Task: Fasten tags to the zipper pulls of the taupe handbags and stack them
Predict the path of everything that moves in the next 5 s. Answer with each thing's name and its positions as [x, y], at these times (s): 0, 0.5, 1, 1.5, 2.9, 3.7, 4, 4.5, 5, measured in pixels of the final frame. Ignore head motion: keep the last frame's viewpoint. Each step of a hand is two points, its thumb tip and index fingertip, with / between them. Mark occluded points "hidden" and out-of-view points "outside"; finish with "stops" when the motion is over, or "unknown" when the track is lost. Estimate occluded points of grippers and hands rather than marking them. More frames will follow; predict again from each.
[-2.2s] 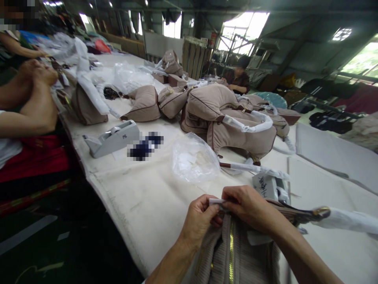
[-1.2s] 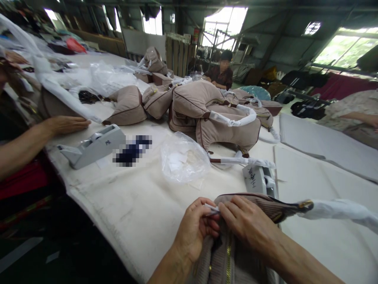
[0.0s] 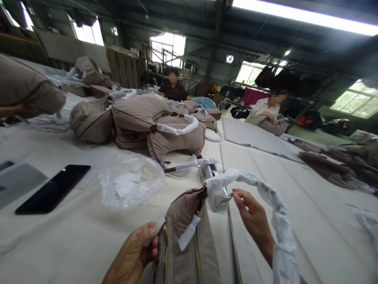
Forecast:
taupe handbag with white-wrapped handle: [188, 243] [188, 243] [190, 246] [199, 246] [229, 240] [228, 243] [230, 237] stops
small white tag: [158, 227] [161, 226] [161, 228] [164, 230] [171, 231] [183, 235] [181, 234] hidden hidden
left hand: [159, 227]/[156, 240] [164, 227]/[159, 239] [164, 227]/[160, 237] [165, 229]/[165, 232] [172, 229]/[173, 239] [180, 235]/[180, 245] [177, 239]/[183, 241] [173, 243]/[182, 231] [171, 235]/[177, 234]
right hand: [236, 197]/[231, 197] [228, 189]/[227, 193] [234, 204]/[233, 210] [233, 214]/[233, 218] [171, 231]/[185, 237] [185, 230]/[192, 241] [186, 228]/[192, 236] [168, 223]/[170, 236] [163, 227]/[167, 236]

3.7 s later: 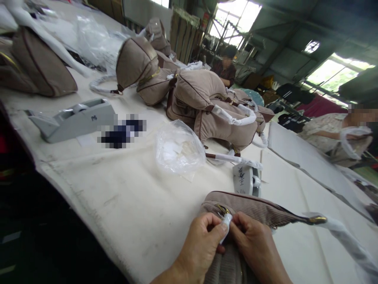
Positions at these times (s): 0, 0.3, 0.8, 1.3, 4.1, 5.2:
taupe handbag with white-wrapped handle: [235, 245] [240, 241] [240, 244] [241, 242] [252, 110] [252, 110]
taupe handbag with white-wrapped handle: [227, 126] [227, 126] [227, 126] [227, 126] [223, 127] [209, 254]
left hand: [228, 223]/[224, 231] [224, 225]/[230, 230] [217, 226]/[226, 220] [218, 219]/[223, 220] [133, 69]/[120, 61] [206, 213]/[221, 196]
right hand: [227, 220]/[231, 233] [231, 220]/[235, 230] [217, 207]/[216, 219] [213, 208]/[218, 218] [226, 110]/[226, 114] [268, 194]/[284, 204]

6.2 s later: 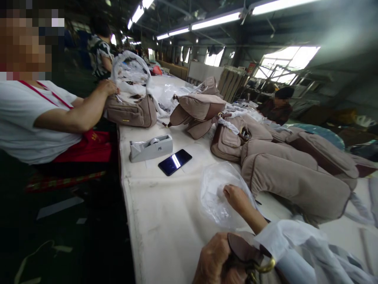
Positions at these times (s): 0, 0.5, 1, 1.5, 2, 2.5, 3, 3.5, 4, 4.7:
taupe handbag with white-wrapped handle: [251, 270] outside outside outside outside outside outside outside outside outside
small white tag: hidden [255, 218] outside outside outside outside outside outside [249, 283] [247, 269]
left hand: [245, 269]/[250, 253] [279, 274]/[277, 267] outside outside outside/[257, 261] outside/[276, 279] outside/[257, 240] outside/[266, 229] outside [260, 272]/[262, 263]
right hand: [222, 191]/[226, 196] [261, 222]/[261, 237] unknown

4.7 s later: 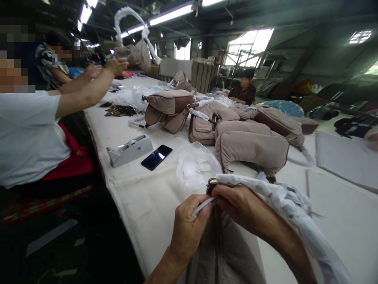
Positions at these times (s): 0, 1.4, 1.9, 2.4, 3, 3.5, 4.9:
taupe handbag with white-wrapped handle: [224, 248] [226, 244] [226, 241] [225, 242] [223, 244] [240, 254] [250, 260]
small white tag: [203, 207] [200, 206] [202, 206] [199, 205] [198, 205] [211, 213] [223, 219]
left hand: [210, 205]/[213, 200] [202, 208]/[205, 201] [200, 210]/[206, 210] [200, 209]/[202, 210] [205, 202]/[204, 211] [215, 214]/[210, 223] [226, 220]/[224, 231]
right hand: [219, 198]/[214, 203] [218, 199]/[217, 207] [224, 201]/[215, 203] [216, 213]/[208, 208] [209, 208]/[206, 206] [342, 256]/[330, 250] [295, 268]/[300, 283]

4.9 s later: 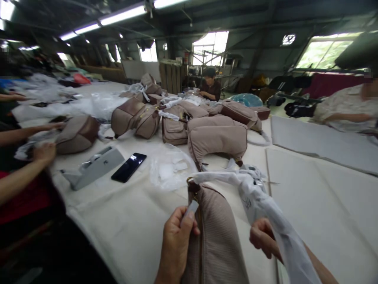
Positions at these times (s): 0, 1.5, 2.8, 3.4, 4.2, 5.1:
taupe handbag with white-wrapped handle: [214, 238] [208, 236] [204, 238] [204, 238] [210, 242] [208, 241]
small white tag: [191, 211] [199, 218] [201, 233] [205, 229] [201, 229] [206, 235]
left hand: [193, 210]/[193, 221] [201, 216]/[205, 224] [197, 225]/[206, 238] [205, 226]/[209, 245] [199, 227]/[204, 244] [201, 228]/[209, 245]
right hand: [248, 231]/[255, 243] [201, 217]/[213, 228] [209, 225]/[216, 231] [210, 220]/[219, 229] [220, 233]/[211, 224] [220, 254]/[209, 237]

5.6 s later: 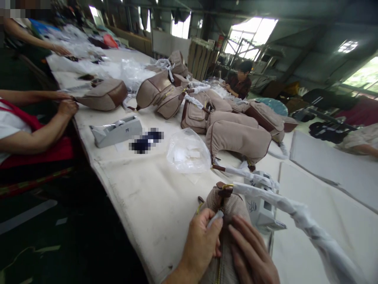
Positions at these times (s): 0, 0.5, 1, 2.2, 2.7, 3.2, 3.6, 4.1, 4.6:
taupe handbag with white-wrapped handle: [226, 237] [225, 235] [200, 214] [205, 194] [227, 231] [221, 233] [223, 237] [227, 240] [228, 239]
small white tag: [216, 219] [228, 228] [223, 223] [223, 201] hidden hidden hidden hidden hidden
small white tag: hidden hidden hidden [220, 157] [206, 211] [197, 218] [191, 221] [189, 206] [192, 205]
left hand: [223, 214]/[223, 228] [201, 203]/[206, 195] [180, 196]/[187, 191] [180, 189]/[177, 189] [200, 200]/[208, 210] [191, 203]/[200, 204] [191, 210]/[189, 201] [195, 207]/[188, 184] [200, 205]/[196, 187]
right hand: [236, 246]/[232, 224] [246, 238]/[255, 220] [224, 197]/[219, 190] [222, 157]/[219, 161] [211, 212]/[205, 212] [208, 205]/[205, 208] [206, 204]/[203, 207] [208, 205]/[206, 209] [204, 208]/[202, 209]

